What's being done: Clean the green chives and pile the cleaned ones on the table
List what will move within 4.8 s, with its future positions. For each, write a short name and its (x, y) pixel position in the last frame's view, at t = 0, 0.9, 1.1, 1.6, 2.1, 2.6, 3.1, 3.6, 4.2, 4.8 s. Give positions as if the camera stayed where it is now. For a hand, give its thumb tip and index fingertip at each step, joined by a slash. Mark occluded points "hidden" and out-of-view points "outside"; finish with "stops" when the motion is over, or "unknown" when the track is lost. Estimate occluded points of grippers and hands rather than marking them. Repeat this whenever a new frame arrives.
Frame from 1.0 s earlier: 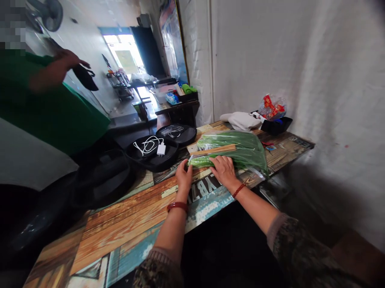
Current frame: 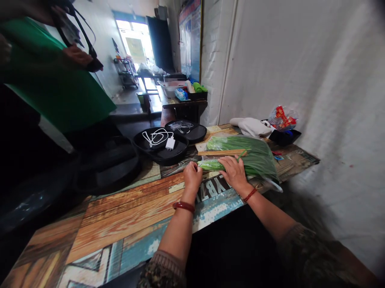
bunch of green chives: (231, 165) (231, 164) (231, 162) (232, 166) (220, 164) (183, 185) (165, 219) hidden (77, 258) (141, 220)
clear plastic sleeve: (250, 169) (250, 169) (250, 168) (249, 169) (255, 170) (256, 175) (255, 180) stops
clear tape strip: hidden hidden hidden hidden hidden (147, 200) (142, 221) outside (182, 179) (190, 174)
left hand: (197, 168)/(199, 169) (201, 163)/(201, 167) (216, 168)/(216, 172) (203, 172)/(205, 158) (193, 174)/(193, 164) (140, 207)/(133, 197) (113, 248)/(99, 231) (140, 274)/(95, 224) (148, 205)/(148, 182) (177, 195)/(166, 178)
right hand: (221, 170)/(218, 161) (216, 170)/(214, 159) (217, 164)/(216, 154) (215, 167)/(213, 161) (228, 162)/(224, 160) (239, 160)/(233, 157) (185, 215)/(177, 189) (132, 265)/(126, 228) (203, 190)/(198, 179) (199, 173)/(200, 160)

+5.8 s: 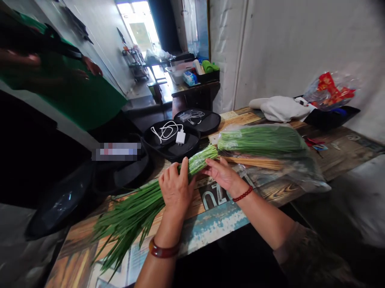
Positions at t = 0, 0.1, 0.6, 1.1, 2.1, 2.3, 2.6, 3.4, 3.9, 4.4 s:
bunch of green chives: (154, 194) (152, 194) (147, 214) (145, 248) hidden outside outside outside outside outside
clear tape strip: (199, 162) (198, 161) (206, 182) (214, 218) outside outside outside (212, 260) (235, 210) (227, 204)
left hand: (192, 175)/(185, 158) (196, 177)/(184, 158) (192, 196)/(189, 176) (201, 276)/(203, 243) outside/(164, 285) outside/(163, 276) outside/(169, 279) outside/(132, 265) outside/(135, 251) (105, 272)/(108, 256)
right hand: (207, 162)/(206, 157) (207, 162)/(206, 157) (218, 195)/(203, 170) (232, 219)/(222, 203) outside outside outside (246, 273)/(246, 276) (266, 196)/(264, 194) (259, 207)/(255, 191)

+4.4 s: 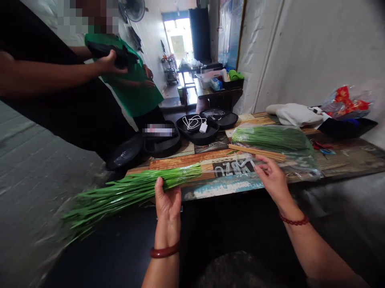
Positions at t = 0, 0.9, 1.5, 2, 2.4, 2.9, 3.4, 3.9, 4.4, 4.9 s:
bunch of green chives: (138, 189) (146, 187) (144, 183) (154, 172) (155, 173) (174, 168) (181, 170) (180, 169) (177, 173) (177, 173)
clear tape strip: (232, 165) (228, 179) (232, 184) (231, 209) (221, 225) (208, 169) (217, 160) (218, 160) (222, 163) (227, 162)
left hand: (161, 176)/(161, 171) (172, 179)/(173, 172) (162, 173)/(165, 166) (163, 168)/(166, 163) (169, 167)/(170, 165) (189, 160)/(192, 159) (212, 175)/(216, 176) (215, 169)/(210, 148) (208, 173)/(206, 159) (210, 169)/(208, 159)
right hand: (254, 167)/(253, 159) (245, 184)/(238, 189) (255, 185)/(250, 186) (239, 217)/(236, 223) (240, 252)/(244, 266) (233, 178)/(235, 157) (224, 156)/(224, 157) (227, 157)/(225, 152) (224, 160)/(228, 168) (233, 174)/(228, 180)

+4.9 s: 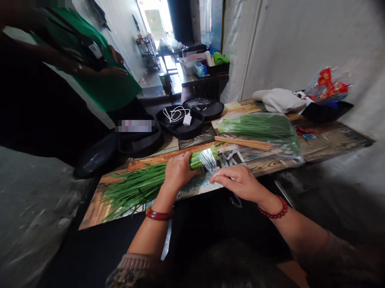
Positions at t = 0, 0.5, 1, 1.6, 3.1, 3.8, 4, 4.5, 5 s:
bunch of green chives: (156, 178) (156, 180) (158, 177) (159, 175) (163, 169) (164, 172) (162, 172) (163, 173) (157, 173)
bagged green chives: (257, 127) (257, 127) (257, 127) (257, 127) (302, 126) (301, 129) stops
bundle of bamboo skewers: (244, 143) (244, 143) (244, 143) (244, 143) (271, 126) (276, 130) stops
clear plastic sleeve: (272, 154) (272, 154) (272, 154) (267, 148) (289, 151) (289, 147) stops
clear tape strip: (209, 162) (240, 160) (257, 133) hidden hidden hidden hidden hidden hidden
left hand: (195, 167)/(192, 157) (195, 173)/(193, 161) (198, 167)/(197, 159) (199, 165)/(198, 156) (203, 155)/(199, 143) (197, 168)/(195, 146) (194, 169)/(190, 149) (194, 168)/(189, 150) (186, 176)/(180, 150)
right hand: (216, 175)/(212, 182) (261, 143)/(257, 142) (268, 123)/(256, 121) (255, 138)/(251, 139) (276, 130)/(282, 122) (260, 135)/(253, 133) (255, 131)/(250, 127) (215, 163)/(208, 138) (209, 162)/(205, 145)

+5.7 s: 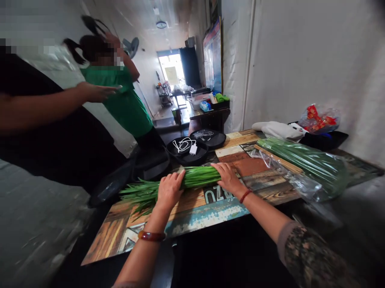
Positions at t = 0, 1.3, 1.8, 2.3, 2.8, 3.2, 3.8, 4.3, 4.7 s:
few chive stalks: hidden hidden (213, 175) (217, 176) (216, 176) (216, 176) (215, 174) (218, 174) (203, 168)
left hand: (180, 189)/(185, 172) (201, 181)/(201, 174) (211, 178)/(212, 175) (214, 178)/(215, 179) (213, 177)/(213, 178) (214, 178)/(213, 179) (212, 177)/(213, 177) (213, 178)/(212, 180) (204, 172)/(203, 172)
right hand: (219, 180)/(211, 164) (225, 171)/(221, 170) (222, 176)/(222, 176) (223, 169)/(224, 173) (221, 173)/(220, 174) (218, 175)/(217, 175) (231, 163)/(229, 168) (220, 174)/(220, 172) (224, 168)/(223, 171)

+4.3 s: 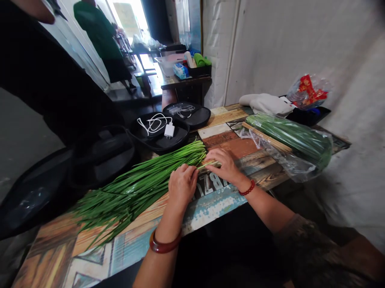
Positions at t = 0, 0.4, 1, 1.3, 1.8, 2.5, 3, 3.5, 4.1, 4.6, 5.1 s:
few chive stalks: (203, 166) (183, 159) (179, 161) (189, 162) (195, 163) (193, 162) (198, 163) (197, 165) (187, 159) (184, 161) (188, 165)
left hand: (197, 170)/(196, 172) (185, 165)/(183, 164) (179, 164)/(181, 161) (184, 166)/(187, 159) (193, 167)/(194, 171) (190, 166)/(192, 170) (194, 170)/(196, 166) (192, 171)/(192, 168) (184, 167)/(185, 162) (186, 165)/(186, 167) (189, 167)/(191, 167)
right hand: (207, 165)/(206, 162) (212, 156)/(210, 159) (206, 155)/(206, 156) (205, 157)/(205, 157) (207, 155)/(206, 152) (209, 151)/(207, 152) (207, 155)/(206, 157) (202, 163)/(201, 162) (207, 154)/(203, 152) (208, 162)/(206, 162) (207, 156)/(207, 158)

